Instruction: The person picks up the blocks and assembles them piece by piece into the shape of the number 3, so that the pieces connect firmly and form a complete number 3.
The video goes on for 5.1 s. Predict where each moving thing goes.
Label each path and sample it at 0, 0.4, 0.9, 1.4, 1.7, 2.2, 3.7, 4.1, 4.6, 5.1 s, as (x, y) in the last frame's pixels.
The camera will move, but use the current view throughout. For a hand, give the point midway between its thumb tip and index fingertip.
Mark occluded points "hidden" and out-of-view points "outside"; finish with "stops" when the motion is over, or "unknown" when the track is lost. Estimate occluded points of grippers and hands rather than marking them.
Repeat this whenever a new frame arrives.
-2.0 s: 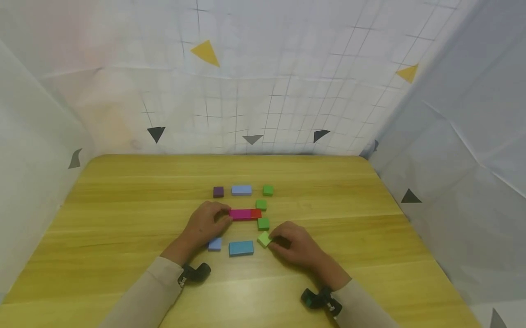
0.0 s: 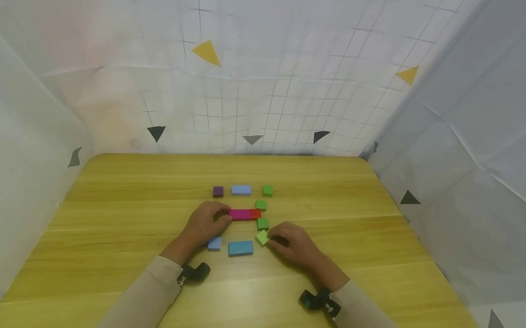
right hand: (273, 241) (274, 241) (271, 236) (258, 241) (253, 245) stops

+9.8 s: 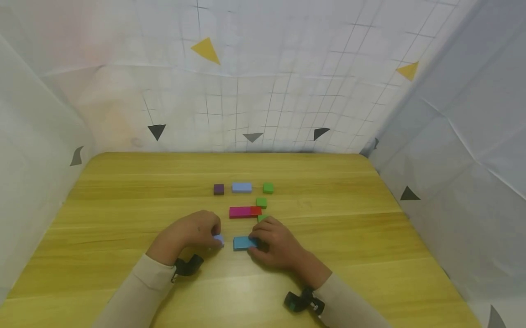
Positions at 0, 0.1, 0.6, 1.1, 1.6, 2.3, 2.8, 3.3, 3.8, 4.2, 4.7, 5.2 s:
left hand: (224, 243) (224, 242) (226, 242) (227, 242) (230, 241) (230, 241) (231, 241) (232, 241) (231, 241) (232, 241) (232, 241) (233, 228)

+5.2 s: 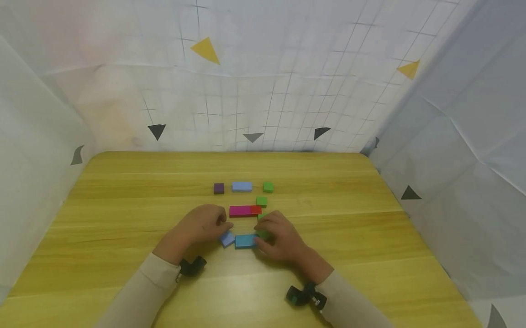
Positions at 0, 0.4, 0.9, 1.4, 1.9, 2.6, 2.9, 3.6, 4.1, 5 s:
left hand: (232, 228) (232, 223) (232, 218) (234, 214) (236, 213) stops
right hand: (261, 236) (273, 222) (285, 206) (287, 199) (282, 189) (278, 187) (277, 188) (276, 189) stops

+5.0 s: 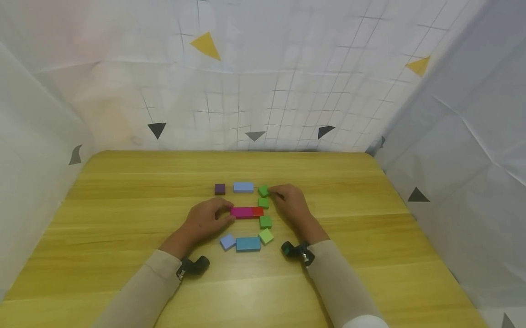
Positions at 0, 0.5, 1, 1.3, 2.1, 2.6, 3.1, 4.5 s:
left hand: (239, 212) (239, 213) (239, 213) (239, 213) (229, 199) (233, 189) (238, 189) (244, 187)

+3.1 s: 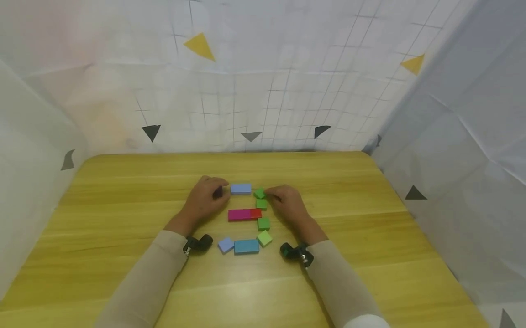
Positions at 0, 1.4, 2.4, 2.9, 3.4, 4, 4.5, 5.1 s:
right hand: (272, 194) (271, 194) (272, 195) (271, 194) (271, 194) (271, 194) (267, 188) (261, 187)

